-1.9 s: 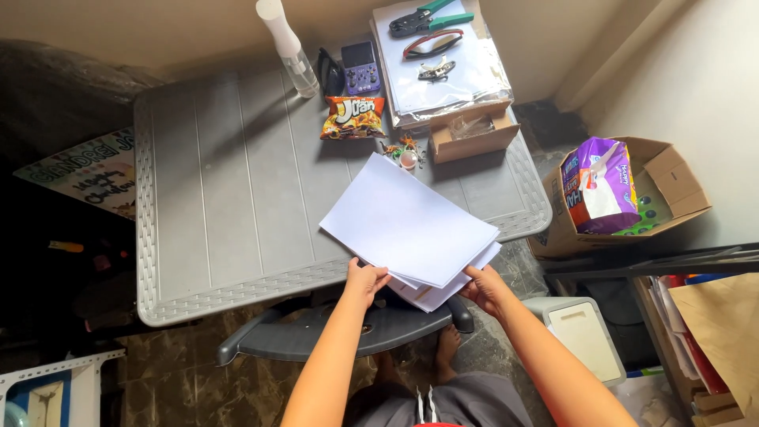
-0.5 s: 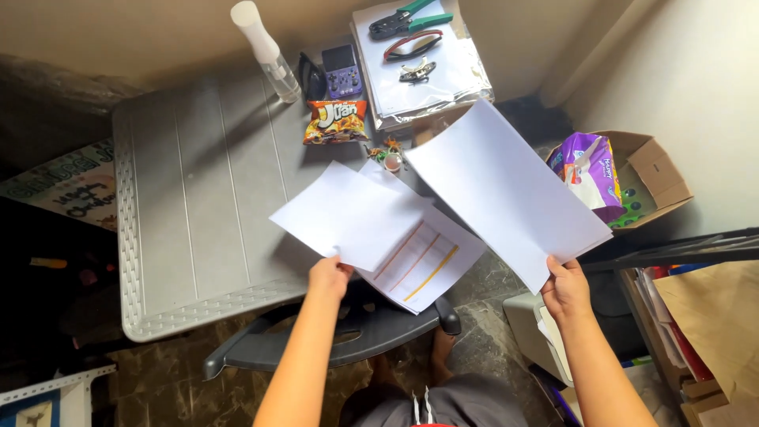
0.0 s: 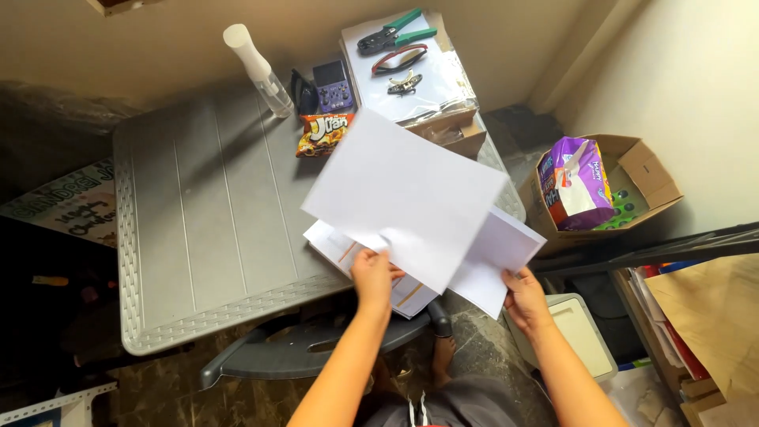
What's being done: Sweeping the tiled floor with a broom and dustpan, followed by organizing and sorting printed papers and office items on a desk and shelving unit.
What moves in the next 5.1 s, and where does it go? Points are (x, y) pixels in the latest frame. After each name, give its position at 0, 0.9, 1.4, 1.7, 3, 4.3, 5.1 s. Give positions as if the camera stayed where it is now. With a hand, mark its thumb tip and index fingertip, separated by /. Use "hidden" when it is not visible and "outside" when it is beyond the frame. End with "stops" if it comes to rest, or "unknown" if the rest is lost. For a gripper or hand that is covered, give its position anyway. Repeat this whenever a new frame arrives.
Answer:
stack of printed sheets with orange lines: (356, 257) (356, 257) (381, 247) (378, 250) (395, 236) (479, 270) outside
blank white sheets: (496, 251) (430, 178) (446, 235) (495, 205) (480, 244) hidden hidden
left hand: (384, 251)/(383, 252) (385, 214)/(387, 205) (373, 266)/(353, 267) (373, 282)/(376, 281) (356, 252)/(358, 235) (421, 270)/(420, 246) outside
right hand: (504, 271)/(501, 264) (466, 213)/(463, 201) (483, 214)/(481, 210) (532, 211)/(530, 204) (471, 227)/(456, 227) (534, 312)/(528, 304) outside

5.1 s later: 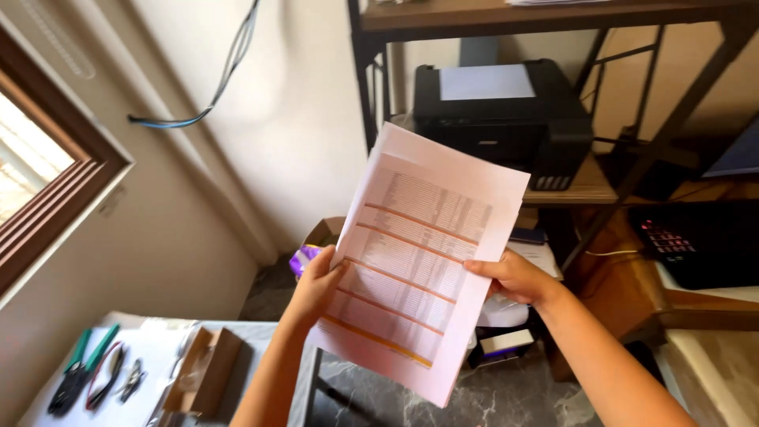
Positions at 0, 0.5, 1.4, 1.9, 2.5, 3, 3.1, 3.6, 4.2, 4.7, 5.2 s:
stack of printed sheets with orange lines: (413, 261) (580, 218) (508, 118) (508, 126) (504, 117) (460, 126) (460, 126) (460, 126) (460, 126) hidden hidden
pile of documents and envelopes: hidden hidden (531, 261) (531, 261) (531, 261) (531, 261) (531, 261) (531, 261) (531, 261) (531, 261) (509, 288)
left hand: (346, 263)/(351, 255) (436, 188)/(455, 204) (442, 132)/(442, 122) (447, 131)/(438, 113) (429, 138)/(421, 122) (422, 216)/(419, 200) (425, 242)/(422, 226) (405, 333)/(404, 317) (424, 379)/(424, 361) (479, 321)/(476, 304) (479, 265)/(451, 248)
right hand: (469, 262)/(455, 254) (624, 246)/(608, 232) (567, 122)/(557, 126) (552, 133)/(551, 135) (568, 145)/(569, 152) (569, 212)/(569, 218) (571, 234)/(572, 240) (529, 333)/(529, 339) (490, 386)/(489, 391) (490, 317)/(490, 315) (504, 274)/(510, 268)

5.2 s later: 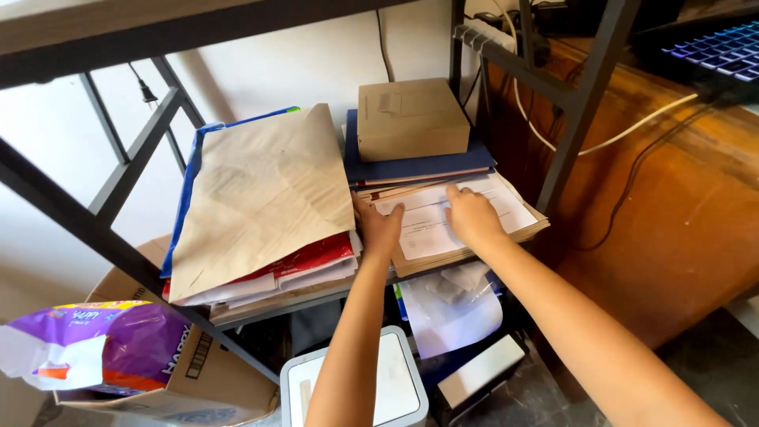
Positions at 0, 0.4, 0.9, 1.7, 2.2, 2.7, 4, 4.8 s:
large brown envelope: (263, 199) (263, 199) (263, 199) (263, 199) (248, 175) (433, 152) (428, 189) (447, 209)
blue Hard Copy paper pack: (186, 196) (186, 196) (186, 196) (186, 196) (186, 196) (186, 196) (222, 203) (214, 199)
pile of documents and envelopes: (453, 223) (456, 220) (453, 218) (444, 215) (411, 231) stops
stack of dark blue folders: (417, 164) (417, 164) (419, 172) (378, 207) stops
left hand: (403, 206)/(352, 190) (385, 203)/(359, 183) (391, 200)/(355, 176) (389, 195)/(368, 174) (273, 224)/(268, 197) (299, 234)/(287, 198) (281, 245)/(282, 209) (286, 244)/(274, 208)
right hand: (446, 211)/(453, 198) (450, 199)/(468, 175) (469, 183)/(463, 154) (471, 176)/(470, 168) (361, 149)/(363, 178) (498, 156)/(491, 153) (503, 206)/(493, 207) (518, 215)/(506, 209)

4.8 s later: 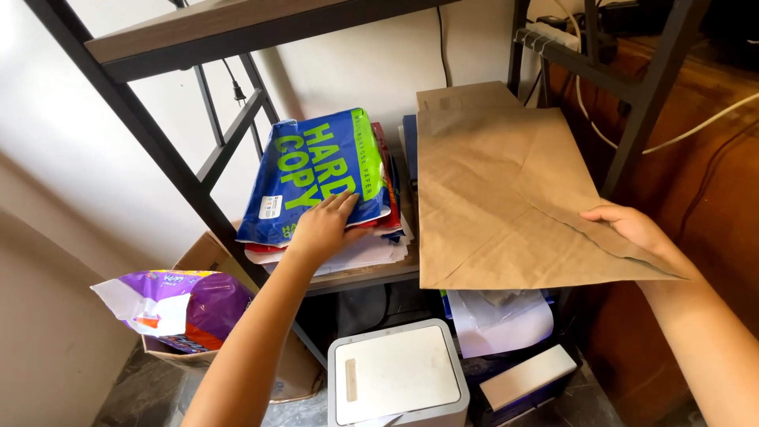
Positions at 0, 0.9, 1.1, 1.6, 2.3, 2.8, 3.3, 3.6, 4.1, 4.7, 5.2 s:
large brown envelope: (516, 202) (528, 213) (549, 225) (604, 319) (574, 329) (591, 354) (603, 367) (613, 367) (604, 339) (558, 316) (532, 314)
blue Hard Copy paper pack: (318, 172) (308, 177) (316, 182) (315, 190) stops
left hand: (361, 227)/(353, 193) (343, 216)/(337, 197) (359, 229)/(355, 203) (441, 174)/(411, 178) (421, 183)/(401, 191) (454, 237)/(453, 212) (461, 237)/(464, 226) (442, 241)/(458, 223) (439, 233)/(449, 218) (448, 227)/(428, 218) (443, 236)/(426, 213)
right hand: (590, 211)/(576, 206) (605, 212)/(591, 208) (625, 222)/(610, 227) (674, 284)/(657, 287) (655, 305)/(644, 305) (694, 333)/(663, 329) (719, 352)/(679, 338) (710, 336)/(672, 321) (701, 289)/(688, 287) (636, 276)/(624, 273) (601, 268)/(585, 272)

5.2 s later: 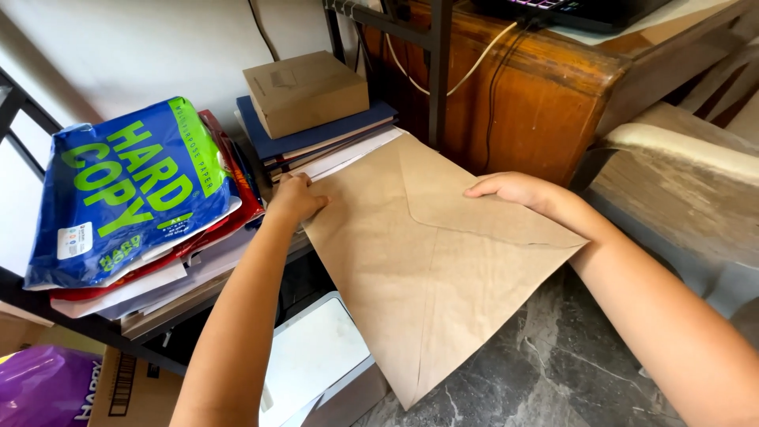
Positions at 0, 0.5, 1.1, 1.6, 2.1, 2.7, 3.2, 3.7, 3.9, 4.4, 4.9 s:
large brown envelope: (427, 249) (416, 245) (367, 256) (384, 263) (454, 251) (474, 270) (473, 283) (390, 229) (390, 208) (424, 251) (404, 244)
pile of documents and envelopes: (344, 157) (344, 157) (344, 157) (344, 157) (344, 157) (335, 175) (349, 166) (370, 157) (379, 168) (387, 172) (403, 178)
stack of dark blue folders: (318, 133) (318, 133) (318, 133) (318, 133) (318, 133) (318, 133) (318, 133) (318, 133) (318, 133) (342, 127) (349, 121)
small flat cardboard box: (305, 93) (305, 93) (305, 93) (305, 93) (305, 93) (305, 93) (305, 93) (305, 93) (305, 93) (325, 83) (328, 79)
left hand: (330, 202)/(307, 183) (322, 193)/(304, 177) (309, 225)/(292, 215) (316, 223)/(301, 216) (294, 196)/(295, 192) (284, 175)/(272, 177) (288, 164)/(290, 161) (278, 149)/(276, 147) (298, 174)/(296, 173) (286, 151)/(290, 153) (267, 128)/(289, 133)
right hand: (469, 191)/(459, 198) (459, 195)/(447, 194) (405, 194)/(398, 197) (423, 213)/(415, 216) (481, 194)/(475, 213) (485, 204)/(480, 225) (475, 220)/(469, 225) (435, 190)/(430, 205) (426, 163)/(421, 174) (457, 183)/(445, 188) (453, 188)/(449, 191)

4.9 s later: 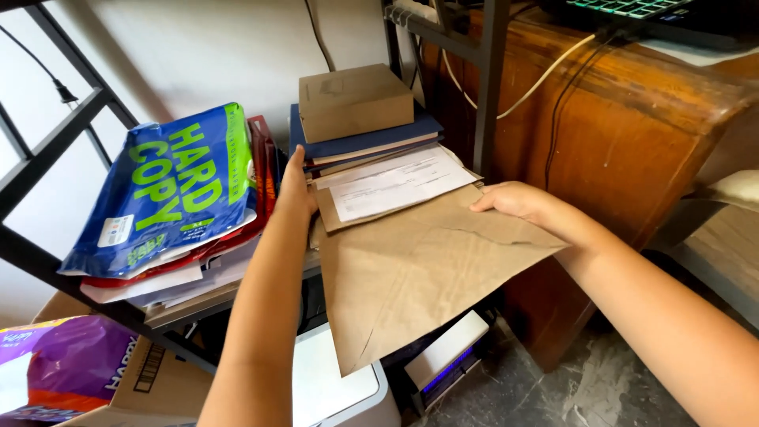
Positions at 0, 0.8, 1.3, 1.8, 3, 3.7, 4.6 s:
large brown envelope: (421, 261) (376, 226) (391, 221) (390, 228) hidden hidden hidden
pile of documents and envelopes: (397, 186) (388, 159) (393, 179) (384, 186) (358, 207) (376, 195) (351, 197)
stack of dark blue folders: (368, 139) (360, 130) (362, 144) (356, 145) (347, 154) stops
small flat cardboard box: (353, 102) (347, 98) (349, 107) (347, 109) (342, 114) stops
left hand: (301, 146)/(321, 152) (293, 134)/(303, 138) (301, 155)/(313, 159) (309, 160)/(325, 162) (325, 192)/(296, 190) (333, 215)/(324, 219) (337, 226)/(334, 224)
right hand: (472, 207)/(469, 210) (438, 216)/(428, 206) (449, 178)/(444, 172) (455, 186)/(471, 169) (378, 263)/(371, 222) (460, 173)/(468, 188) (417, 202)/(408, 184)

